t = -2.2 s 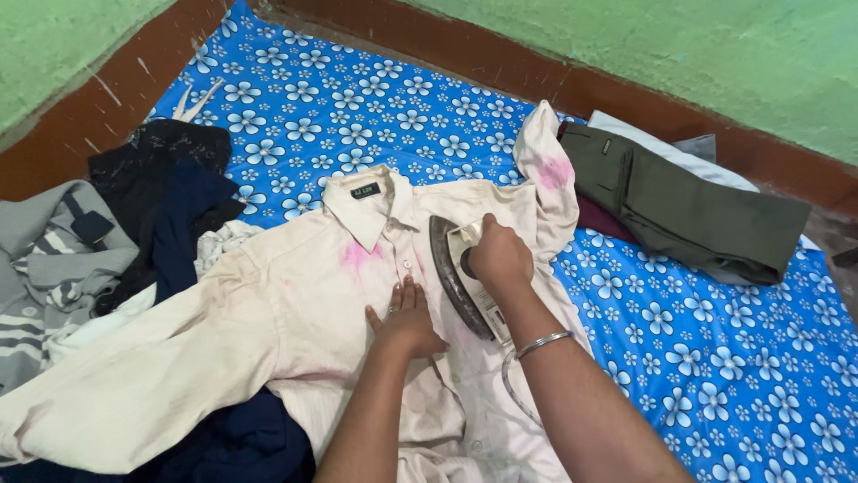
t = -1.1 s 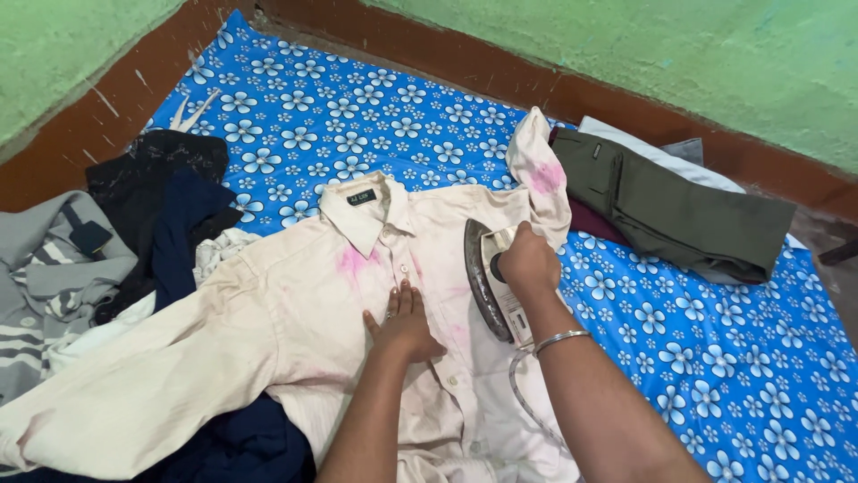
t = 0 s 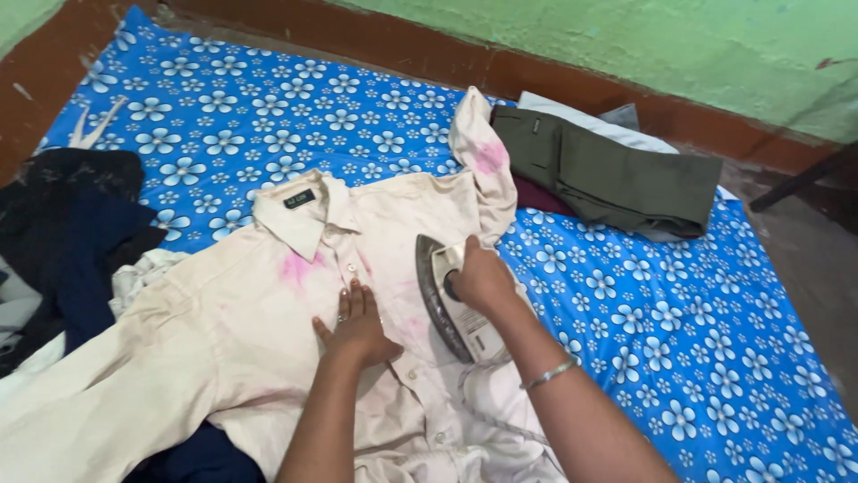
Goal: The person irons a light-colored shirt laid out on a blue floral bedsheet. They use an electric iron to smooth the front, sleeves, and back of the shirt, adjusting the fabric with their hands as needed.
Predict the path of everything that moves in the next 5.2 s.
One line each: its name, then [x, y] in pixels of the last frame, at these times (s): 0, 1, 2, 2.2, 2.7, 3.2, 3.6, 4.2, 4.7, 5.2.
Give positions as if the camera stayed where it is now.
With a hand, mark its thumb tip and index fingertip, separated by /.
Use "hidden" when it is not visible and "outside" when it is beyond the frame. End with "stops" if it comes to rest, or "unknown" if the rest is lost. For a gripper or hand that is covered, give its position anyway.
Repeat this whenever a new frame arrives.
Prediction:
cream electric iron: [456, 299] [441, 324] [469, 313] [471, 312] [456, 267] [450, 269] [448, 261] [435, 253] [454, 272] [480, 300]
right hand: [455, 276]/[473, 249] [441, 306]/[447, 275] [471, 288]/[490, 264] [479, 289]/[494, 266] [470, 240]/[475, 218] [465, 245]/[466, 217] [453, 238]/[458, 206] [451, 225]/[450, 202] [467, 247]/[474, 221] [487, 281]/[500, 254]

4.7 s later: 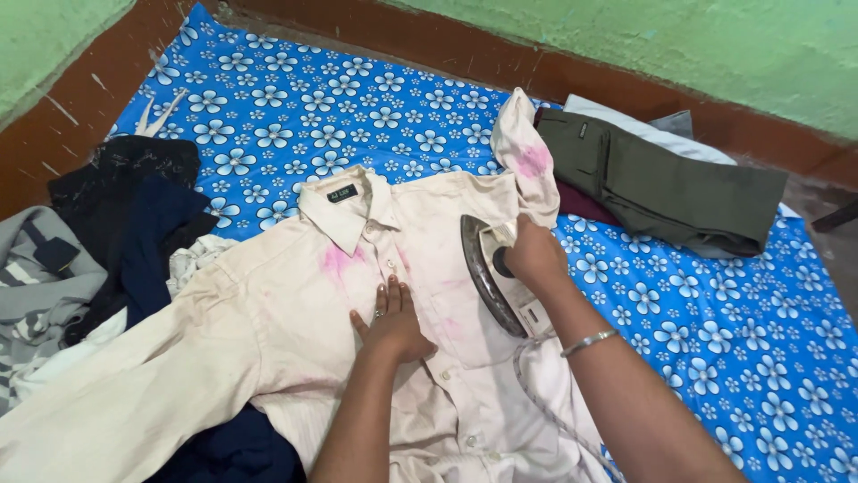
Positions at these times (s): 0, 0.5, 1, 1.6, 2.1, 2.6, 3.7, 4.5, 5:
cream electric iron: [500, 276] [526, 307] [566, 301] [630, 299] stops
cream shirt with pink stains: [402, 365] [402, 365] [402, 365] [402, 365] [409, 366] [410, 366] [374, 229] [381, 229] [382, 230]
left hand: [431, 353]/[399, 283] [429, 352]/[399, 282] [432, 347]/[401, 282] [397, 316]/[367, 266] [347, 294]/[340, 286] [318, 293]/[309, 278] [350, 349]/[304, 311] [370, 352]/[361, 325] [380, 387]/[380, 371]
right hand: [513, 252]/[521, 226] [532, 289]/[547, 261] [576, 285]/[590, 256] [546, 256]/[559, 227] [487, 256]/[497, 251] [493, 244]/[496, 241] [447, 331]/[447, 283] [476, 339]/[470, 309] [508, 319]/[497, 312]

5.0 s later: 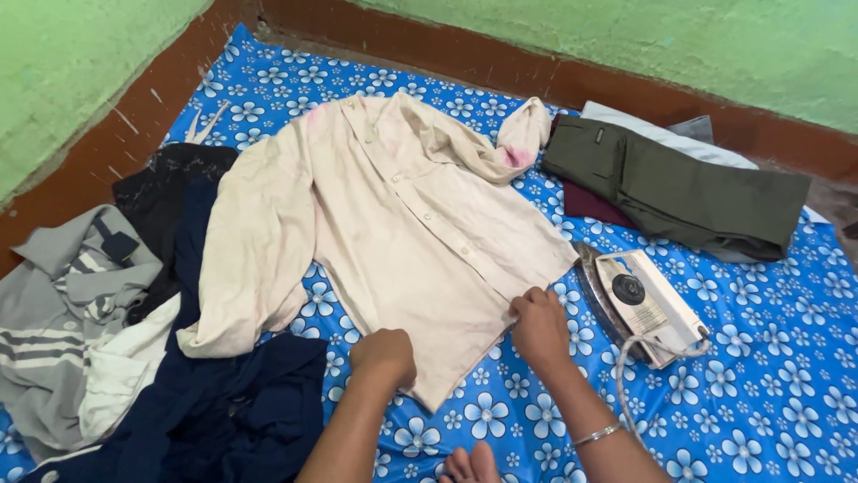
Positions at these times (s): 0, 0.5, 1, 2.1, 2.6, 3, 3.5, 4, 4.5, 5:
cream electric iron: [637, 302] [637, 302] [606, 291] [418, 322] [419, 303] [418, 297] [399, 301] [390, 311] [396, 277] [396, 265]
cream shirt with pink stains: [402, 232] [396, 230] [392, 231] [383, 230] stops
left hand: [398, 378]/[398, 364] [440, 405]/[435, 360] [438, 363]/[428, 338] [263, 257]/[224, 242] [299, 253]/[281, 243] [304, 262]/[287, 241] [303, 285]/[304, 272] [356, 329]/[305, 282] [352, 349]/[311, 296] [354, 352]/[311, 299]
right hand: [521, 319]/[510, 311] [569, 285]/[592, 251] [608, 287]/[626, 265] [425, 307]/[434, 279] [418, 289]/[437, 264] [415, 273]/[437, 255] [398, 285]/[408, 263] [392, 298]/[395, 269] [388, 258]/[405, 234] [390, 238]/[412, 224]

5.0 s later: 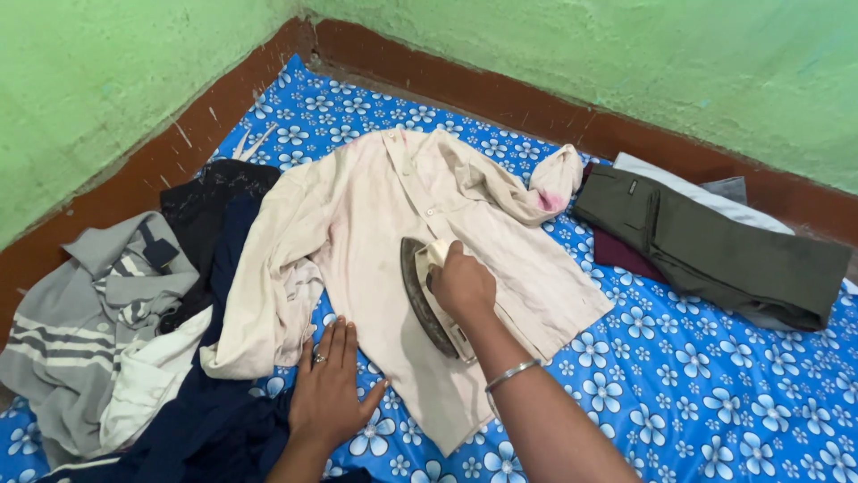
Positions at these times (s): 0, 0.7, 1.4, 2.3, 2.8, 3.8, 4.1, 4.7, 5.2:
cream electric iron: [437, 298] [421, 286] [397, 289] [403, 362] [416, 403] [477, 360] [479, 359] [455, 326] [423, 355]
left hand: [385, 381]/[348, 322] [385, 380]/[347, 320] [380, 377]/[346, 328] [356, 368]/[338, 330] stops
right hand: [432, 269]/[454, 257] [411, 257]/[435, 242] [387, 263]/[406, 245] [403, 342]/[422, 318] [419, 387]/[431, 358] [477, 339]/[496, 316] [479, 336]/[498, 313] [456, 305]/[473, 287] [423, 343]/[429, 310]

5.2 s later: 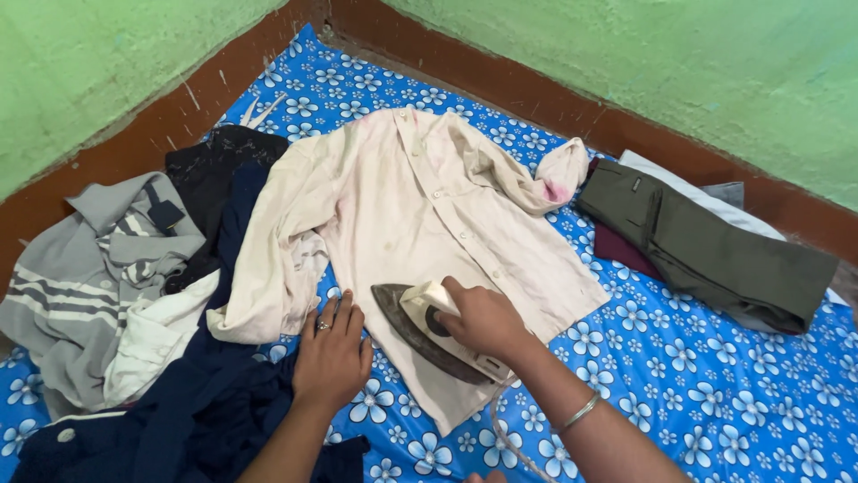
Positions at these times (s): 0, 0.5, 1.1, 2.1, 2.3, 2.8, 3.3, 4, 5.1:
cream electric iron: [440, 331] [443, 269] [419, 280] [428, 272] [422, 273] [403, 298] [403, 299] [451, 284] [488, 349]
right hand: [441, 320]/[447, 288] [440, 248]/[458, 227] [417, 257]/[435, 238] [425, 248]/[445, 231] [420, 252]/[437, 230] [402, 278]/[417, 257] [402, 284]/[416, 257] [452, 261]/[471, 242] [490, 329]/[510, 310]

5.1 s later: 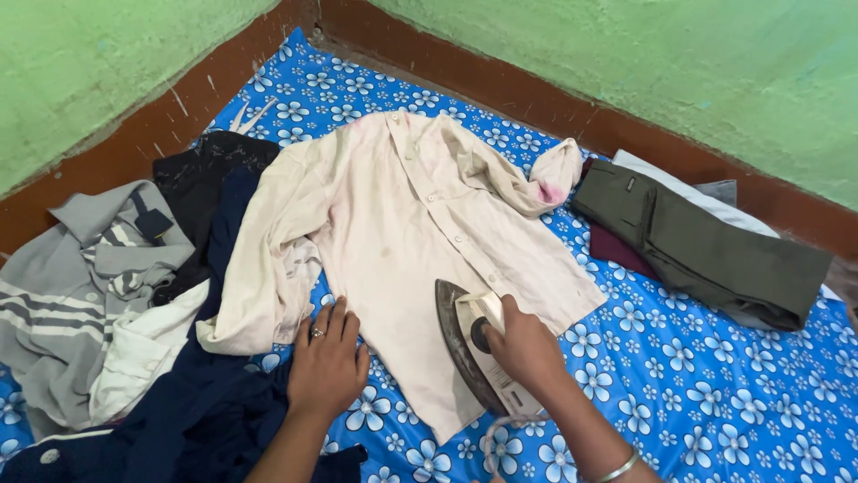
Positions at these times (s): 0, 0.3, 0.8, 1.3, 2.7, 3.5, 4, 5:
cream electric iron: [485, 349] [474, 319] [435, 326] [432, 279] [403, 264] [404, 235] [401, 224] [384, 235]
cream shirt with pink stains: [420, 248] [420, 248] [420, 248] [420, 248] [420, 248] [437, 237] stops
left hand: [363, 348]/[351, 312] [364, 346]/[349, 313] [364, 348]/[350, 315] [365, 346]/[351, 314] [379, 332]/[355, 302] [323, 238]/[303, 207] [369, 272]/[347, 236] [363, 274]/[337, 241]
right hand: [487, 329]/[507, 310] [476, 296]/[495, 278] [439, 314]/[444, 283] [429, 261]/[444, 238] [397, 236]/[416, 222] [399, 216]/[411, 194] [397, 196]/[415, 182] [376, 217]/[388, 184]

